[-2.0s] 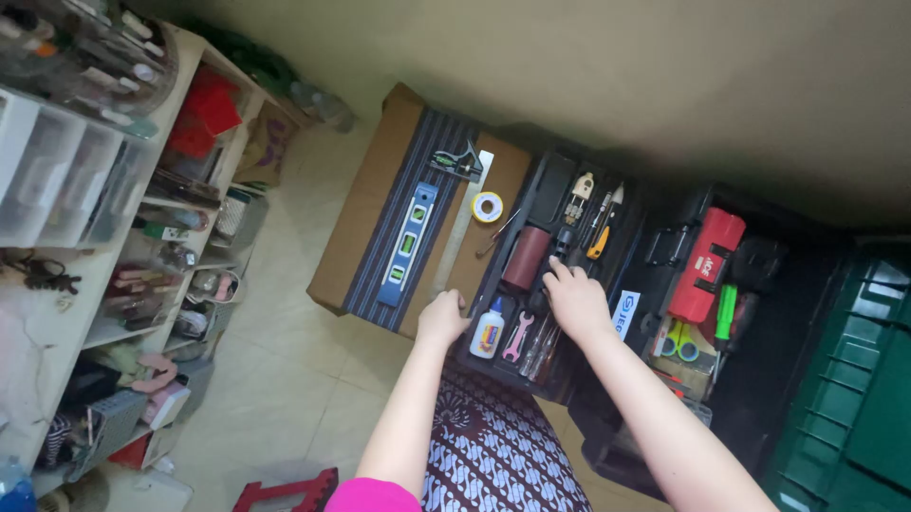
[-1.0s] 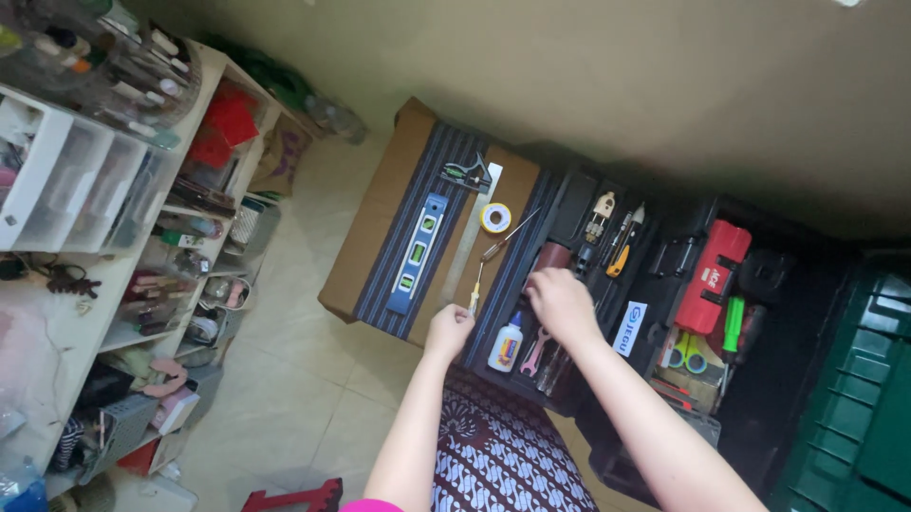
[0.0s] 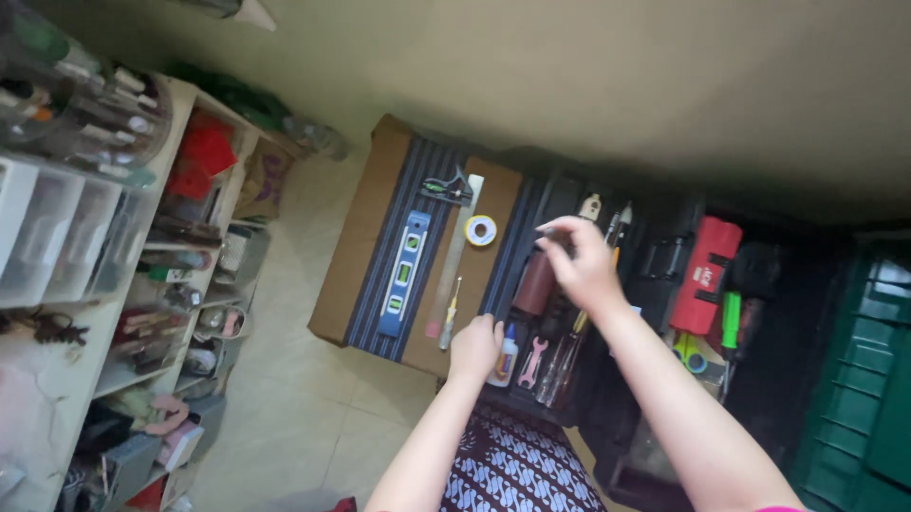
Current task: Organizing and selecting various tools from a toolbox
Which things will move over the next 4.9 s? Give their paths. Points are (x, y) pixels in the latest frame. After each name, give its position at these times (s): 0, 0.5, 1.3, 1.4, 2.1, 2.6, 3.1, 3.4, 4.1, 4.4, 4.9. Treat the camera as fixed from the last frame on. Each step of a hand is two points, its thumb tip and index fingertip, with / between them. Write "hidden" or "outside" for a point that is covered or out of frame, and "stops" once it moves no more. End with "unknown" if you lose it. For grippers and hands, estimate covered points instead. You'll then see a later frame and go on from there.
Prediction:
yellow tester screwdriver: (450, 316) (450, 316) (450, 316) (450, 316) (466, 304) (479, 300) (526, 293) (541, 293) (514, 271) (475, 274) (468, 270)
thin dark metal tool: (549, 236) (620, 255) hidden hidden hidden hidden hidden hidden hidden hidden hidden
left hand: (500, 324)/(491, 329) (510, 321)/(491, 329) (500, 320)/(483, 329) (500, 321)/(484, 330) (469, 320)/(454, 315) (476, 309)/(471, 303) (514, 296)/(520, 284) (527, 299)/(529, 285) (445, 309)/(438, 297) (438, 314)/(427, 302) (440, 311)/(433, 306)
right hand: (540, 243)/(544, 231) (600, 275)/(611, 258) (596, 294)/(598, 290) (597, 295)/(596, 295) (592, 293)/(590, 289) (577, 285)/(584, 282) (551, 293)/(546, 291) (533, 319)/(529, 312) (512, 273)/(511, 258) (480, 276)/(475, 264) (486, 272)/(476, 263)

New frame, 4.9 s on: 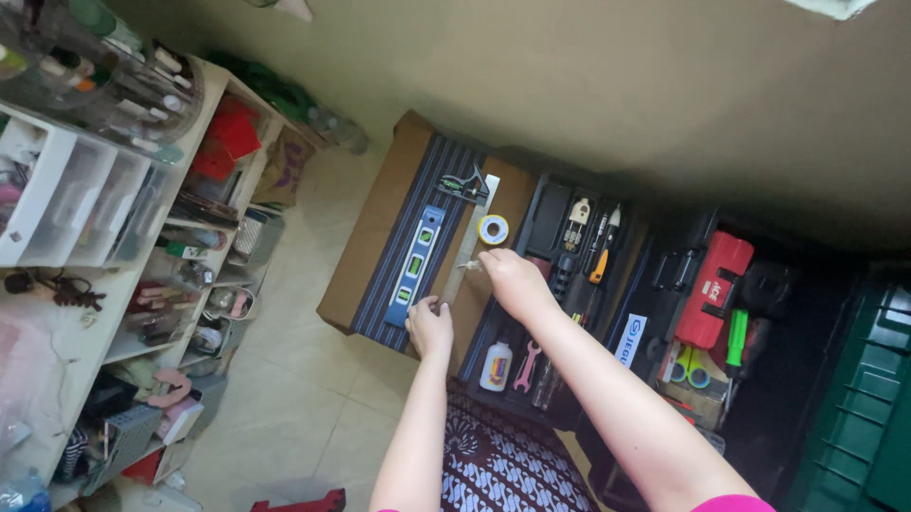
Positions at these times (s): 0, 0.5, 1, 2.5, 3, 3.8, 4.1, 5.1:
yellow tester screwdriver: (474, 265) (504, 257) (557, 263) (476, 255) (504, 245) (574, 325) (567, 323) (580, 317)
left hand: (443, 306)/(436, 300) (442, 303)/(435, 300) (442, 302)/(435, 300) (446, 309)/(440, 302) (445, 306)/(439, 299) (499, 320)/(482, 301) (555, 384)/(547, 370) (506, 356)/(510, 348)
right hand: (491, 269)/(482, 260) (518, 262)/(518, 246) (573, 254)/(595, 234) (484, 259)/(479, 257) (523, 233)/(531, 224) (563, 312)/(575, 299) (563, 305)/(574, 293) (538, 370)/(544, 374)

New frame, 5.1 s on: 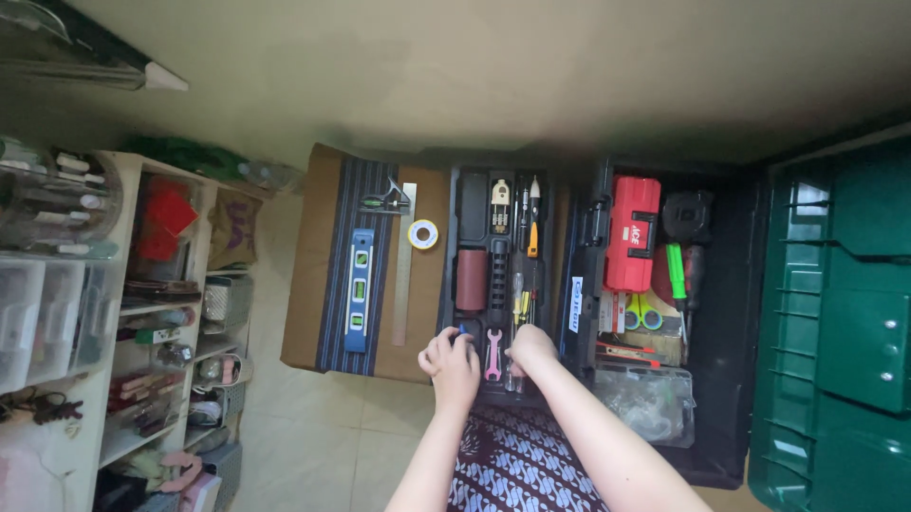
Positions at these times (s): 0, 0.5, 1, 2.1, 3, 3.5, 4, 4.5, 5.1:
clear tester screwdriver with green light: (512, 373) (500, 351) (498, 352) (467, 299) (433, 284) (423, 295) (421, 294) stops
left hand: (469, 351)/(469, 342) (472, 340)/(470, 332) (489, 361)/(485, 358) (477, 315)/(477, 307) (413, 327)/(417, 325) (404, 336)/(409, 332) (398, 340)/(402, 334) (396, 339)/(401, 334) (404, 336)/(407, 333)
right hand: (508, 354)/(515, 356) (507, 339)/(512, 357) (495, 339)/(514, 363) (478, 303)/(472, 297) (455, 291)/(456, 287) (431, 300)/(427, 289) stops

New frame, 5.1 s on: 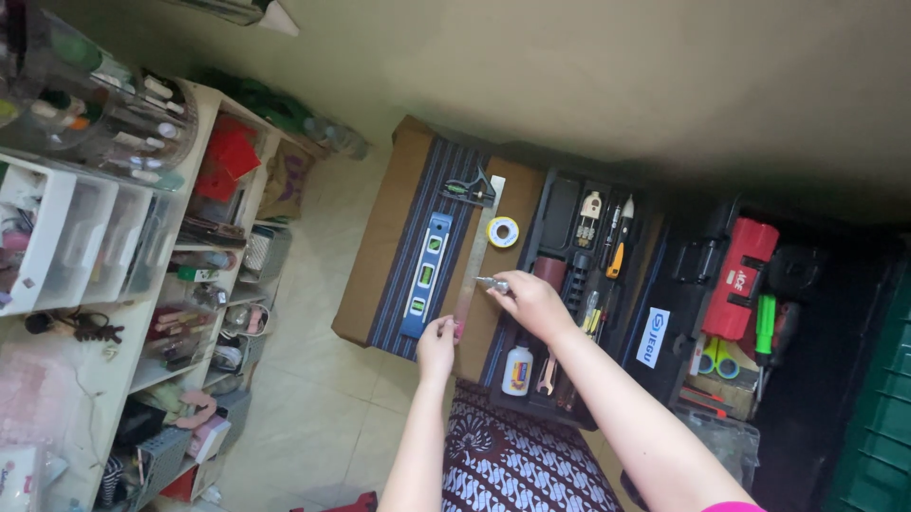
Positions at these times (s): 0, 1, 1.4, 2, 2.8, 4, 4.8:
clear tester screwdriver with green light: (494, 283) (516, 262) (522, 256) (507, 278) (476, 286) (487, 259) (485, 262)
right hand: (492, 292)/(493, 279) (509, 272)/(515, 257) (515, 262)/(519, 250) (498, 284)/(502, 274) (468, 293)/(472, 281) (485, 268)/(489, 255) (483, 272)/(490, 260)

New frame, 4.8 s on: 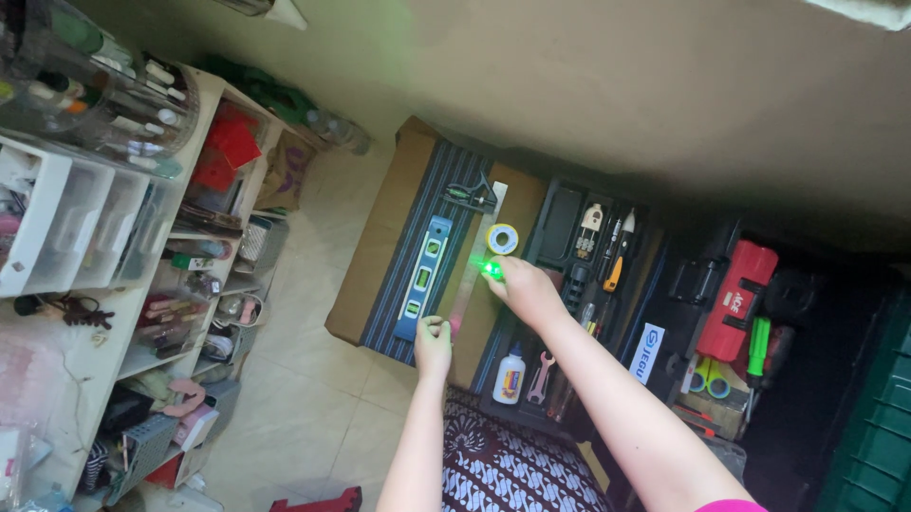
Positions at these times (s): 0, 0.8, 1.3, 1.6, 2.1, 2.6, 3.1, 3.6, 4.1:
clear tester screwdriver with green light: (490, 269) (502, 264) (503, 259) (486, 263) (483, 266) (482, 268) (491, 258) (523, 206) (510, 209)
right hand: (487, 279)/(494, 266) (497, 273)/(500, 260) (500, 266)/(502, 254) (485, 272)/(488, 258) (479, 278)/(489, 265) (478, 281)/(488, 265) (484, 267)/(489, 252) (521, 212)/(522, 197) (506, 215)/(503, 200)

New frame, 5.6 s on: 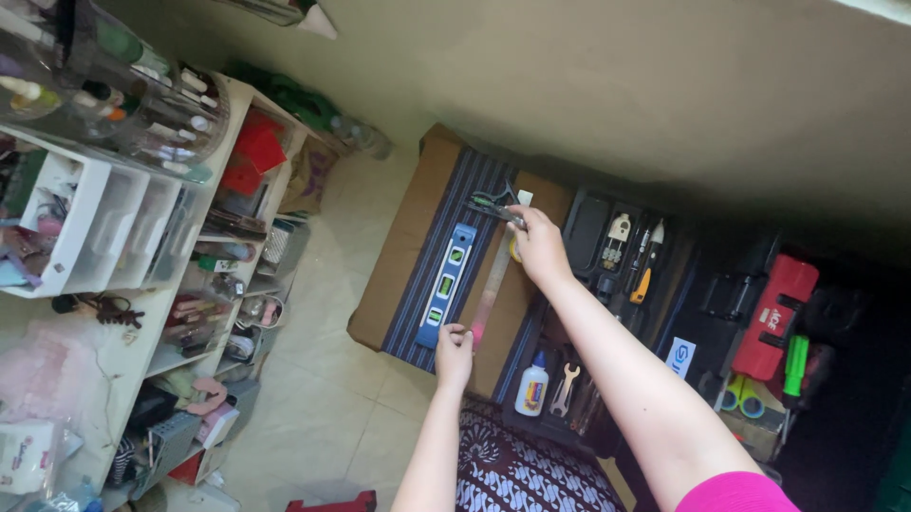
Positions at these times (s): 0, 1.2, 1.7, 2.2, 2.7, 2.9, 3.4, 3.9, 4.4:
clear tester screwdriver with green light: (507, 216) (551, 225) (546, 210) (540, 203) (550, 223) (563, 283) (597, 377) (595, 395) (605, 403)
left hand: (469, 335)/(463, 330) (467, 337)/(460, 332) (466, 339)/(459, 334) (465, 339)/(458, 336) (467, 336)/(460, 332) (467, 335)/(460, 330) (500, 352)/(492, 334) (542, 373)/(542, 353) (595, 384)/(594, 398)
right hand: (510, 224)/(508, 210) (550, 234)/(551, 219) (541, 215)/(546, 205) (537, 209)/(545, 200) (544, 221)/(553, 219) (566, 264)/(574, 270) (586, 360)/(600, 376) (592, 376)/(604, 392) (597, 416)/(608, 413)

